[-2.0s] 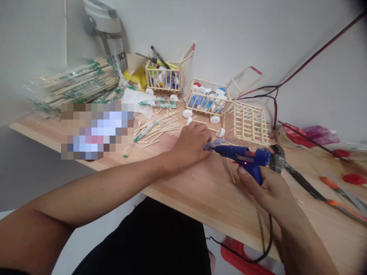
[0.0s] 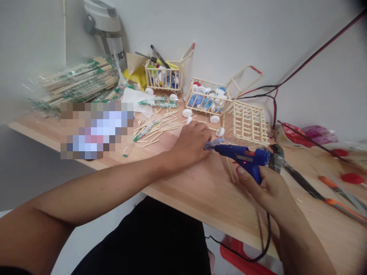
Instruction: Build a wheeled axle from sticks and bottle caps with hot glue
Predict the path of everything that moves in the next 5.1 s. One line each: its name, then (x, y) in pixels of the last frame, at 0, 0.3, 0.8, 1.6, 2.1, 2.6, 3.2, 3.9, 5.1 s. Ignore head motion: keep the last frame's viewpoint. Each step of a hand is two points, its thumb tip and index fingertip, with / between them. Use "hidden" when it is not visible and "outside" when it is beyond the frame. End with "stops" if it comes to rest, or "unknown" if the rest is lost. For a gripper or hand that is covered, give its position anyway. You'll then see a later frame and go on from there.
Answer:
right hand: (238, 168)/(244, 179) (237, 168)/(243, 178) (236, 169)/(244, 180) (238, 168)/(245, 179) (237, 168)/(244, 179) (236, 168)/(242, 179) (236, 168)/(242, 178) (235, 169)/(241, 180) (243, 168)/(252, 184)

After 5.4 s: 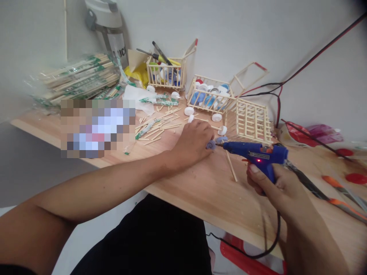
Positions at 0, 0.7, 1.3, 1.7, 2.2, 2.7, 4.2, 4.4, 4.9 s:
blue hot glue gun: (260, 154) (253, 155) (258, 155) (258, 155) (250, 155) (252, 156) (259, 153) stops
left hand: (212, 146)/(212, 142) (213, 146)/(213, 143) (214, 146)/(211, 143) (213, 146)/(212, 143) (214, 146)/(213, 143) (214, 147)/(212, 143) (210, 147)/(211, 143) (211, 149)/(214, 137) (209, 146)/(215, 132)
right hand: (248, 168)/(256, 180) (243, 166)/(250, 180) (246, 167)/(257, 184) (245, 167)/(257, 184) (241, 168)/(251, 181) (242, 168)/(251, 181) (247, 166)/(255, 180) stops

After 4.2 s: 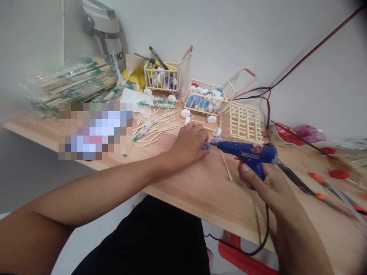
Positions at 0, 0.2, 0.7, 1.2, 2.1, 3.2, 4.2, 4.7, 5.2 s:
blue hot glue gun: (251, 153) (249, 154) (250, 153) (246, 153) (246, 154) (250, 153) (249, 154) (244, 155) (242, 154)
left hand: (206, 147)/(206, 144) (206, 150)/(209, 139) (205, 147)/(210, 134) (208, 151)/(205, 145) (210, 145)/(212, 144) (207, 149)/(208, 147) (227, 159)/(230, 156) (260, 175)/(257, 165) (248, 164)/(249, 162)
right hand: (240, 165)/(248, 178) (239, 164)/(246, 175) (240, 163)/(247, 175) (238, 161)/(244, 174) (240, 164)/(245, 176) (240, 161)/(246, 176) (239, 164)/(240, 149) (228, 171)/(243, 142) (303, 184)/(292, 178)

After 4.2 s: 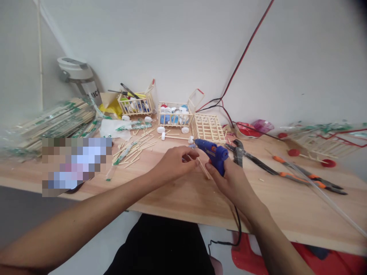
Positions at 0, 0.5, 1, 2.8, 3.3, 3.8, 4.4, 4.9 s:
blue hot glue gun: (214, 154) (206, 155) (202, 156) (191, 151) (188, 150) (193, 153) (196, 155) (195, 156)
long translucent glue stick: (329, 199) (329, 199) (329, 199) (290, 184) (278, 189) (268, 193) (256, 201) (263, 205)
left hand: (197, 162)/(200, 159) (214, 169)/(216, 161) (206, 162)/(209, 161) (201, 170)/(196, 160) (200, 168)/(194, 158) (202, 173)/(197, 161) (201, 180)/(199, 168) (202, 180)/(199, 166)
right hand: (208, 164)/(208, 151) (199, 172)/(206, 145) (258, 169)/(253, 165) (286, 174)/(253, 165) unknown

